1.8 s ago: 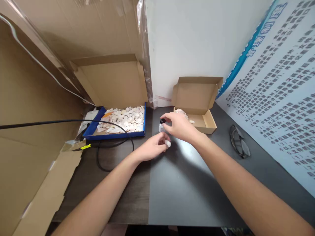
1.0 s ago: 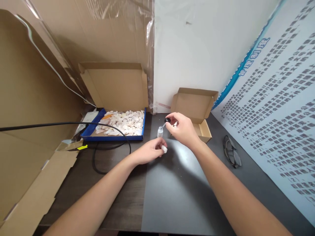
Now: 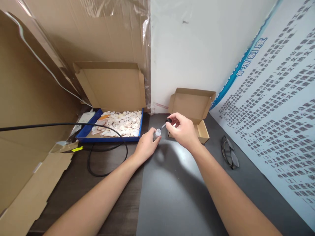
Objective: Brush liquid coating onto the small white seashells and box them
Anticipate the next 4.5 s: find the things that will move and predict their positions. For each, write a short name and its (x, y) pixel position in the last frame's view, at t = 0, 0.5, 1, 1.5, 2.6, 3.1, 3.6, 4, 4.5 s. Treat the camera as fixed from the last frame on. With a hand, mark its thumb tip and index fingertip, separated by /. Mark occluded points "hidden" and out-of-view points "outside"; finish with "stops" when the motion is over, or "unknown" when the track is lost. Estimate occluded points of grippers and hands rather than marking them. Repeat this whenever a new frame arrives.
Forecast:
black bottle cap with brush: (168, 122) (168, 123) (167, 123) (164, 126) (167, 126) (165, 126) (163, 127) (168, 123) (182, 129)
right hand: (168, 123)/(167, 123) (167, 125)/(168, 124) (165, 123)/(171, 126) (162, 130)/(166, 130) (167, 129)/(168, 128) (163, 128)/(168, 129) (161, 130)/(165, 131) (168, 123)/(172, 126) (183, 130)/(183, 131)

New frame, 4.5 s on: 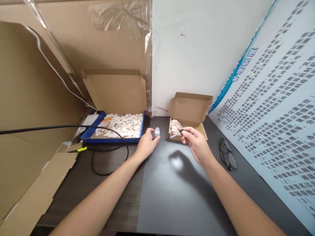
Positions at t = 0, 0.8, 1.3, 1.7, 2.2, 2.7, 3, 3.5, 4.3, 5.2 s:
black bottle cap with brush: (181, 131) (179, 142) (175, 147) (175, 147) (177, 146) (176, 148) (177, 148) (179, 151) stops
left hand: (158, 137)/(156, 133) (164, 156)/(165, 153) (163, 156)/(164, 148) (165, 157)/(166, 150) (166, 158)/(167, 153) (166, 158)/(167, 153) (167, 159)/(168, 154) (170, 162)/(171, 158) (166, 161)/(171, 158) (167, 161)/(171, 158)
right hand: (182, 132)/(182, 133) (182, 141)/(178, 139) (178, 145)/(176, 144) (177, 146)/(175, 145) (179, 147)/(177, 146) (178, 148)/(176, 147) (178, 148)/(177, 147) (180, 149)/(181, 150) stops

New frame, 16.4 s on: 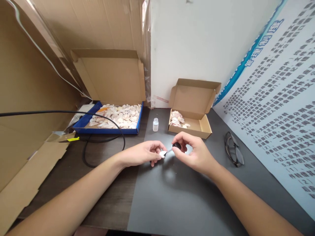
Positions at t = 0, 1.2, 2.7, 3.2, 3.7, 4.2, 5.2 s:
right hand: (174, 150)/(174, 147) (175, 146)/(175, 144) (176, 143)/(176, 141) stops

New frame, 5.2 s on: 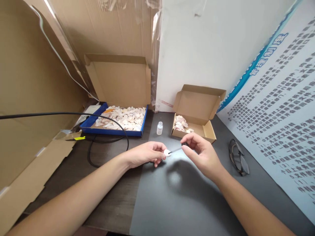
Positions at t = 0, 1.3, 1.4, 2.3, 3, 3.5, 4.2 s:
small white seashell: (167, 153) (166, 153) (166, 153) (166, 156) (167, 154) (165, 158) (165, 159)
left hand: (169, 158)/(167, 156) (169, 159)/(166, 155) (170, 159)/(166, 155) (167, 163)/(165, 157) (170, 159)/(166, 157) (167, 164)/(165, 158) (168, 166)/(167, 160)
right hand: (182, 146)/(182, 145) (184, 147)/(188, 145) (182, 148)/(187, 146) (177, 152)/(183, 149) (182, 148)/(183, 145) (180, 148)/(182, 146) (187, 147)/(188, 146)

